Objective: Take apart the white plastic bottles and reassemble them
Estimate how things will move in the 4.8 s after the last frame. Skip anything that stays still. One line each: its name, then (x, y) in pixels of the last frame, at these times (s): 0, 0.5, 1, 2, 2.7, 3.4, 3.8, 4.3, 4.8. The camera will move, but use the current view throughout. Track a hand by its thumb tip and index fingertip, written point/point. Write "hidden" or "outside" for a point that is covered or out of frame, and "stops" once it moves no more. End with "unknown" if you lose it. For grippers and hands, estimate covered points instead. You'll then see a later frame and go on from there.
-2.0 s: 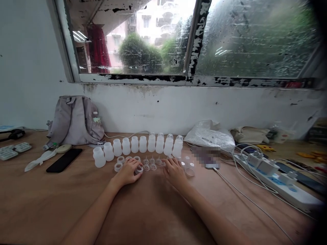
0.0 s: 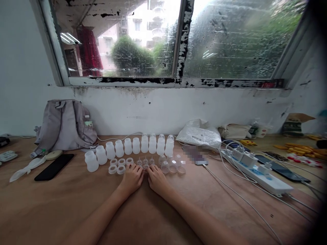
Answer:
white plastic bottle body: (145, 145) (145, 145) (145, 145) (147, 144) (147, 178) (142, 192) (145, 187) (146, 176) (144, 186)
clear dome cap: (145, 137) (145, 137) (145, 137) hidden (157, 170) (162, 165) (167, 165) hidden hidden
white screw ring: hidden hidden hidden hidden hidden (154, 175) (148, 170) (148, 167) (151, 170)
clear silicone nipple: hidden hidden hidden hidden hidden (157, 170) (150, 165) (151, 166) (153, 167)
left hand: (144, 174)/(144, 173) (142, 171)/(142, 169) (131, 162)/(131, 160) (149, 141)/(148, 134) (153, 181)/(152, 165) (153, 178)/(156, 184) (147, 175)/(153, 174) (154, 183)/(149, 170) (155, 188)/(154, 180)
right hand: (150, 175)/(146, 174) (148, 173)/(145, 171) (148, 173)/(146, 171) (156, 165)/(152, 161) (151, 168)/(151, 169) (158, 163)/(165, 171) (169, 158)/(172, 158) (145, 162)/(151, 164) (145, 167)/(151, 172)

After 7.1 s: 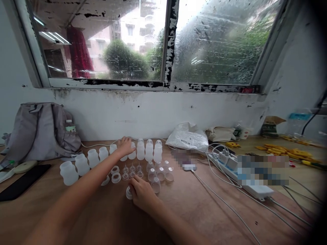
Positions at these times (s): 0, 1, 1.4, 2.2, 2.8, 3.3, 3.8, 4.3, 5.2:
white plastic bottle body: (141, 151) (141, 151) (141, 151) (141, 151) (141, 151) (141, 151) (138, 154) (130, 189) (131, 192)
clear dome cap: (141, 142) (141, 142) (141, 142) (141, 142) (141, 142) (141, 142) (141, 145) (141, 177) (163, 160)
white screw ring: (130, 193) (121, 190) (114, 187) (82, 182) (84, 181) (83, 183) stops
clear silicone nipple: (131, 189) (125, 187) (128, 185) (125, 184) stops
left hand: (136, 147)/(133, 140) (126, 195)/(129, 184) (117, 188)/(120, 179) (85, 183)/(84, 178) (87, 182)/(88, 174) (136, 149)/(137, 140) (141, 155)/(142, 144) (138, 189)/(140, 178) (132, 182)/(139, 183)
right hand: (132, 186)/(129, 187) (129, 188)/(125, 188) (132, 190)/(127, 182) (128, 185)/(127, 185) (129, 185)/(127, 184) (152, 162)/(150, 160) (157, 159)/(154, 157) (138, 173)/(141, 179) (160, 161)/(163, 156)

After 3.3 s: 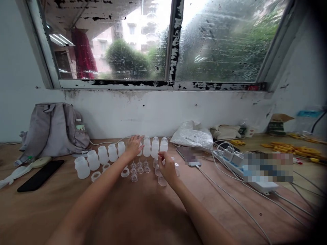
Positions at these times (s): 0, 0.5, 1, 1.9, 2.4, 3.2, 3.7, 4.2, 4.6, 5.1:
white plastic bottle body: (147, 148) (146, 150) (139, 182) (140, 185) (142, 181) (138, 194) (142, 178) (133, 194) (131, 184) (135, 186)
clear dome cap: (147, 139) (149, 142) (149, 171) (169, 156) (169, 168) hidden hidden hidden hidden hidden
white screw ring: hidden hidden hidden (143, 170) (143, 167) (142, 177) (145, 169) (141, 172) (137, 166) (143, 167)
left hand: (143, 146)/(144, 137) (149, 150)/(150, 140) (148, 181)/(148, 172) (142, 175)/(148, 176) (148, 179)/(145, 171) (141, 191)/(148, 189) (145, 182)/(145, 173) (133, 188)/(144, 188) (135, 181)/(142, 178) (139, 176)/(146, 178)
right hand: (160, 157)/(157, 156) (164, 155)/(162, 152) (147, 167)/(150, 173) (167, 156)/(169, 152) (164, 167)/(165, 163) (136, 167)/(138, 171) (137, 168)/(138, 167) (142, 172)/(135, 164) (145, 159)/(144, 162) (147, 159)/(146, 161)

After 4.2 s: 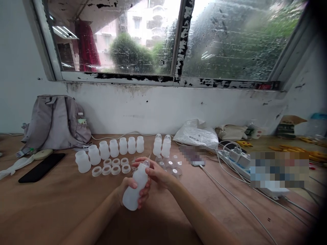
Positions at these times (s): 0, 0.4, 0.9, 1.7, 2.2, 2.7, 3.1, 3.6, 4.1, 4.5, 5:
white plastic bottle body: (134, 191) (132, 180) (136, 183) (145, 175) (147, 141) stops
white screw ring: (144, 169) (140, 163) (145, 164) (156, 152) (162, 156) (161, 157) (146, 162) (133, 185) (120, 187) (93, 181) (93, 180)
clear silicone nipple: (146, 163) (142, 157) (148, 159) (160, 151) (165, 153) (164, 153) (149, 160) (136, 180) (142, 174) stops
left hand: (135, 185)/(146, 185) (136, 178)/(144, 176) (141, 173)/(148, 175) (148, 174)/(147, 160) (149, 139)/(150, 133) (151, 138)/(152, 133) (147, 169)/(146, 158) (135, 191)/(137, 180) (120, 192)/(123, 181) (94, 183)/(92, 176) (125, 165)/(127, 158)
right hand: (145, 169)/(138, 161) (148, 156)/(147, 159) (150, 156)/(149, 158) (163, 149)/(161, 149) (168, 152)/(165, 153) (166, 151)/(164, 152) (150, 158)/(150, 158) (137, 181)/(135, 179) (141, 178)/(140, 173) (145, 175)/(143, 171) (146, 173)/(143, 169)

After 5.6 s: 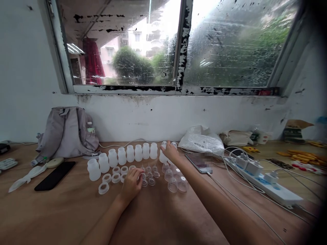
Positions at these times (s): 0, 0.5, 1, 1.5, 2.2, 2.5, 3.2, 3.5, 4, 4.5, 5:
white plastic bottle body: (163, 154) (148, 176) (158, 199) (156, 198) (159, 184) (149, 179) (152, 181) (153, 184) (154, 196) (145, 186) (153, 186)
clear dome cap: (164, 145) (158, 167) (173, 180) (173, 178) (175, 169) (189, 169) (191, 185) stops
white screw ring: hidden hidden (170, 185) (169, 183) (167, 179) (157, 175) (159, 176) (161, 176) (161, 177) (151, 166) (155, 169)
clear silicone nipple: hidden hidden hidden hidden (171, 177) (162, 173) (164, 173) (164, 173) (164, 173) (152, 161) (156, 163)
left hand: (141, 176)/(145, 173) (152, 184)/(146, 168) (162, 204)/(165, 203) (158, 197)/(167, 201) (156, 189)/(156, 175) (145, 183)/(148, 171) (154, 186)/(150, 174) (157, 189)/(153, 176) (159, 195)/(162, 196) (147, 181)/(154, 183) (153, 180)/(156, 174)
right hand: (162, 147)/(167, 143) (157, 171)/(158, 165) (171, 172)/(177, 183) (171, 169)/(177, 179) (174, 163)/(175, 173) (186, 161)/(187, 167) (184, 171)/(189, 172) (158, 171)/(159, 172) (155, 170)/(163, 182) (162, 165)/(160, 167) (157, 170)/(155, 167)

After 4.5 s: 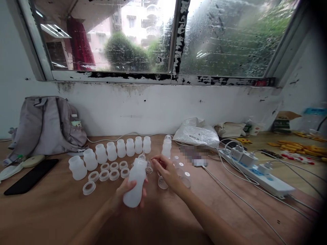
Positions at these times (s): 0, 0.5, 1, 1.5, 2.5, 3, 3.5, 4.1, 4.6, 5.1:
white plastic bottle body: (135, 185) (143, 184) (127, 171) (129, 165) (154, 146) stops
white screw ring: (141, 163) (145, 166) (147, 165) (137, 201) (136, 197) (136, 177) (144, 177) (160, 156) (160, 156) (151, 166)
clear silicone nipple: (143, 157) (147, 159) (150, 163) (137, 196) (135, 192) (135, 175) (140, 176) (135, 168) (150, 176) (151, 176)
left hand: (135, 180)/(144, 181) (144, 179)/(148, 170) (129, 169)/(130, 162) (131, 167)/(129, 162) (140, 197)/(139, 189) (134, 175)/(137, 172) (134, 179)/(142, 174) (136, 168)/(136, 163) (154, 178)/(153, 174) (146, 172)/(148, 164)
right hand: (153, 161)/(152, 162) (148, 167)/(146, 163) (149, 167)/(147, 163) (137, 169)/(135, 161) (153, 142)/(154, 139) (139, 181)/(135, 170) (145, 181)/(140, 171) (157, 161)/(155, 152) (159, 160)/(159, 151) (152, 170)/(150, 160)

